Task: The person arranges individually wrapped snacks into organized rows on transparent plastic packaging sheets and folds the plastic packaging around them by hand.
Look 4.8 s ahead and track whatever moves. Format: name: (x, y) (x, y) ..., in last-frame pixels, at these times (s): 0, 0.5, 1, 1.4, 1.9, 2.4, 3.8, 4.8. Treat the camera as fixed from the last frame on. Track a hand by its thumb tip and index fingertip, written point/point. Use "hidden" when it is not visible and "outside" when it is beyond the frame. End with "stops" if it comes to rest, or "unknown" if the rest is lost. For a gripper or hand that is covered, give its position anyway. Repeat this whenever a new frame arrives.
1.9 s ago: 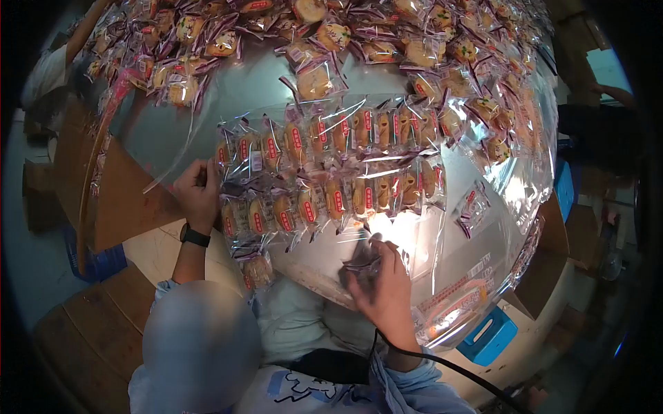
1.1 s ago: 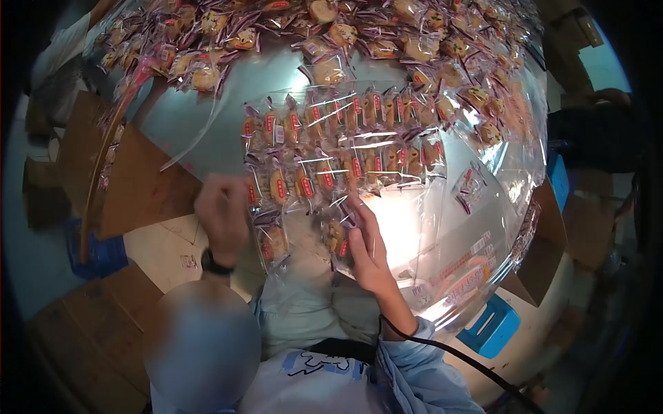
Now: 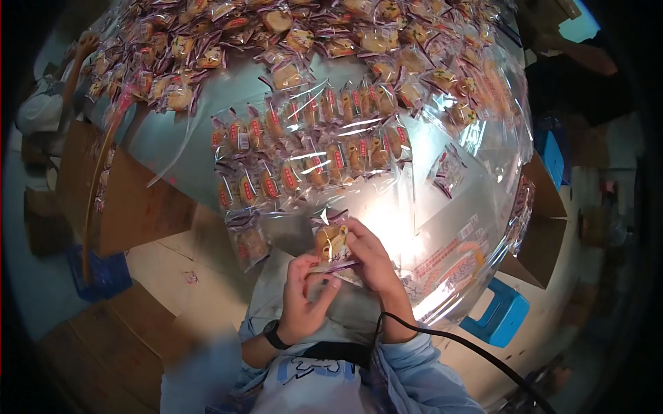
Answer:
clear plastic bag with rows of snacks: (316, 174) (316, 176) (311, 175) (310, 168) (314, 171) (321, 167) (309, 164) (295, 164)
wrapped cake with red label: (333, 242) (354, 219) (348, 198) (346, 199) (399, 203) (400, 206) (333, 204) (310, 166)
left hand: (335, 282)/(320, 256) (323, 236)/(324, 207) (312, 229)/(312, 200) (310, 214)/(313, 178) (371, 203)/(396, 163) (392, 173)/(402, 146) (303, 203)/(310, 181) (284, 196)/(291, 179)
right hand: (342, 236)/(334, 219) (337, 234)/(356, 197) (326, 208)/(352, 181) (326, 208)/(356, 179) (383, 206)/(407, 185) (382, 206)/(412, 188) (310, 213)/(346, 182) (304, 188)/(318, 160)

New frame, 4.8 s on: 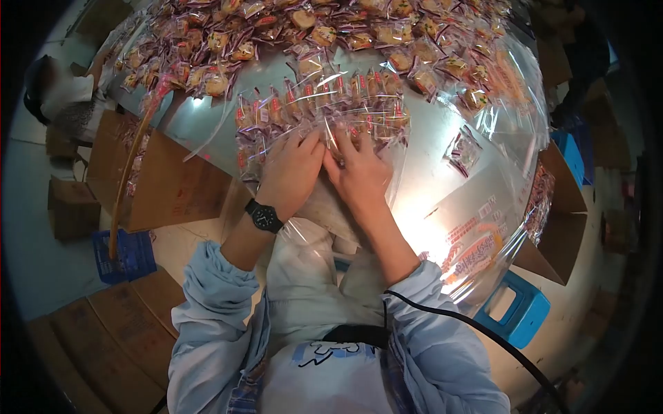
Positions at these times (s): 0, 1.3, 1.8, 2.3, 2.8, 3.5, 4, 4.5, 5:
clear plastic bag with rows of snacks: (321, 140) (316, 145) (316, 148) (316, 146) (312, 152) (325, 144) (338, 146) (343, 147) (344, 149)
wrapped cake with purple edges: (255, 208) (255, 208) (255, 208) (255, 208) (255, 208) (308, 202) (327, 214) (311, 221) (307, 220)
left hand: (311, 162)/(317, 147) (317, 159)/(325, 131) (343, 230)/(335, 189) (346, 231)/(331, 176) (276, 253)/(237, 233) (321, 233)/(293, 189) (309, 218)/(275, 186) (315, 242)/(299, 213) (317, 245)/(305, 225)
right hand: (328, 157)/(341, 132) (349, 154)/(344, 121) (367, 172)/(386, 135) (383, 160)/(386, 127) (350, 197)/(361, 164) (332, 204)/(326, 178) (334, 226)/(333, 202) (325, 236)/(316, 200) (322, 235)/(318, 196)

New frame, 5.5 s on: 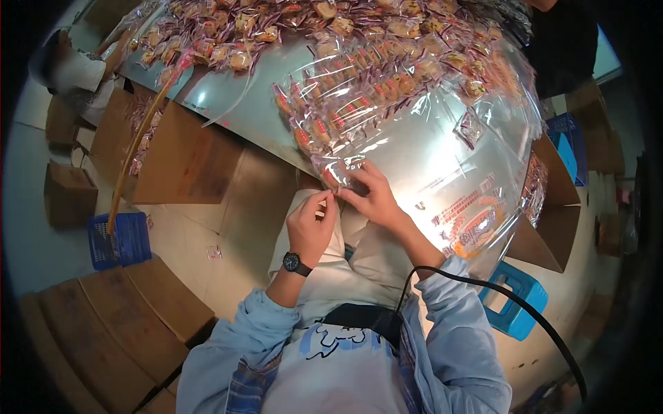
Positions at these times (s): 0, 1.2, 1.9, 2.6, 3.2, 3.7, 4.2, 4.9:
clear plastic bag with rows of snacks: (363, 114) (360, 120) (351, 118) (348, 116) (346, 114) stops
wrapped cake with purple edges: (334, 177) (331, 186) (327, 187) (329, 186) (322, 183) (324, 182) (321, 186) (313, 185)
left hand: (332, 199)/(328, 193) (331, 170)/(292, 149) (326, 171)/(287, 152) (327, 169)/(285, 149) (334, 188)/(281, 167) (328, 212)/(315, 179) (323, 211)/(309, 176) (320, 210)/(300, 175)
right hand: (344, 194)/(344, 163) (351, 207)/(332, 183) (343, 154)/(359, 145) (358, 147)/(371, 123) (333, 171)/(319, 159) (323, 165)/(316, 159) (325, 163)/(316, 155) (322, 194)/(302, 157)

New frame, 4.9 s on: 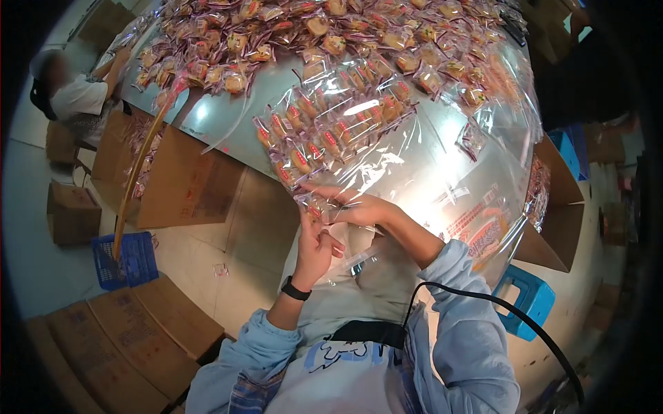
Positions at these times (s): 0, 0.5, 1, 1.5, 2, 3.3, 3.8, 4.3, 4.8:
wrapped cake with purple edges: (316, 211) (311, 205) (306, 205) (299, 204) (290, 200) (299, 203) stops
left hand: (324, 235)/(302, 200) (322, 233)/(294, 201) (298, 212)/(300, 195) (297, 206)/(300, 193) (295, 205)/(291, 195) (302, 209)/(300, 195) stops
right hand: (325, 221)/(304, 184) (316, 217)/(312, 183) (320, 224)/(319, 191) (317, 217)/(309, 193) (388, 142)/(395, 120) (389, 127)/(374, 106) (381, 127)/(372, 103) (365, 136)/(364, 114) (352, 147)/(342, 126)

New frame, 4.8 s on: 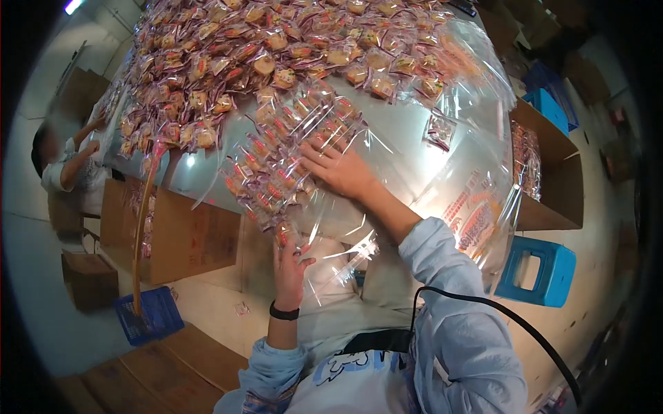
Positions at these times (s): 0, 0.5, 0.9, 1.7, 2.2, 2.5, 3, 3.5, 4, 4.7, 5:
clear plastic bag with rows of snacks: (300, 166) (302, 164) (304, 164) (300, 170) (323, 160) (326, 155) (325, 156) (324, 153) (324, 155) stops
wrapped cake with purple edges: (285, 234) (284, 238) (281, 239) (287, 230) (337, 202) (350, 204) (347, 207) (351, 208) (341, 212) (353, 211) (344, 217)
wrapped cake with dark chips: (381, 86) (381, 86) (381, 86) (341, 239) (384, 204) (372, 168) (356, 185) (361, 187) (354, 195) (371, 196) (359, 201)
left hand: (287, 241)/(289, 232) (288, 245)/(281, 232) (300, 254)/(268, 231) (304, 235)/(265, 226) (367, 209)/(313, 206) (363, 241)/(321, 219) (330, 226)/(302, 208) (332, 231)/(304, 208) (340, 232)/(301, 212) (353, 234)/(354, 231) (359, 235)/(365, 237)
right hand: (318, 174)/(303, 157) (434, 149)/(434, 140) (378, 102)/(374, 72) (347, 248)/(328, 221) (384, 212)/(384, 183) (380, 186)/(361, 167) (361, 219)/(351, 198) (372, 218)/(360, 206) (363, 227)/(347, 209) (359, 223)/(354, 203) (357, 232)/(346, 193)

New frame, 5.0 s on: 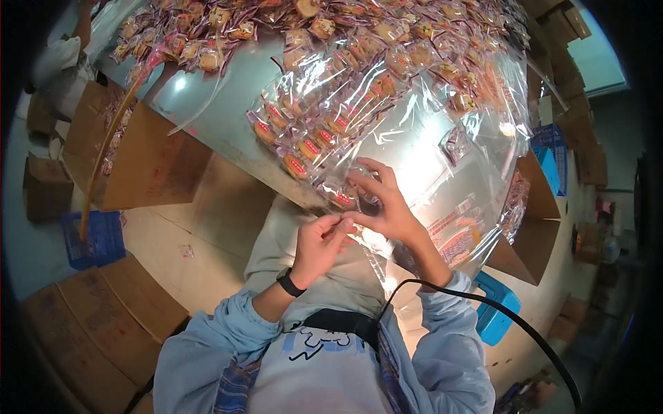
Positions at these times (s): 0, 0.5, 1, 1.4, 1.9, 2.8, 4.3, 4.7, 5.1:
clear plastic bag with rows of snacks: (337, 126) (336, 128) (329, 124) (326, 123) (325, 123) (321, 124) (320, 121) (324, 125) (318, 126)
wrapped cake with purple edges: (340, 197) (325, 202) (301, 205) (299, 203) (291, 202) (278, 197) (280, 199) (275, 198) (273, 195)
wrapped cake with dark chips: (364, 186) (352, 190) (325, 190) (315, 183) (312, 185) (300, 183) (300, 179) stops
wrapped cake with red label: hidden hidden hidden hidden hidden hidden (383, 220) (349, 197) (325, 180)
left hand: (349, 222)/(352, 224) (333, 231)/(324, 226) (320, 223)/(286, 187) (314, 226)/(278, 186) (304, 233)/(276, 190) (280, 197)/(261, 179) (315, 208)/(257, 174) (302, 204)/(256, 174) (306, 204)/(252, 170)
right hand: (348, 217)/(352, 173) (346, 225)/(353, 167) (338, 213)/(328, 178) (313, 222)/(320, 170) (304, 219)/(306, 187) (315, 209)/(316, 180) (379, 244)/(377, 203) (353, 219)/(365, 179) (322, 192)/(333, 164)

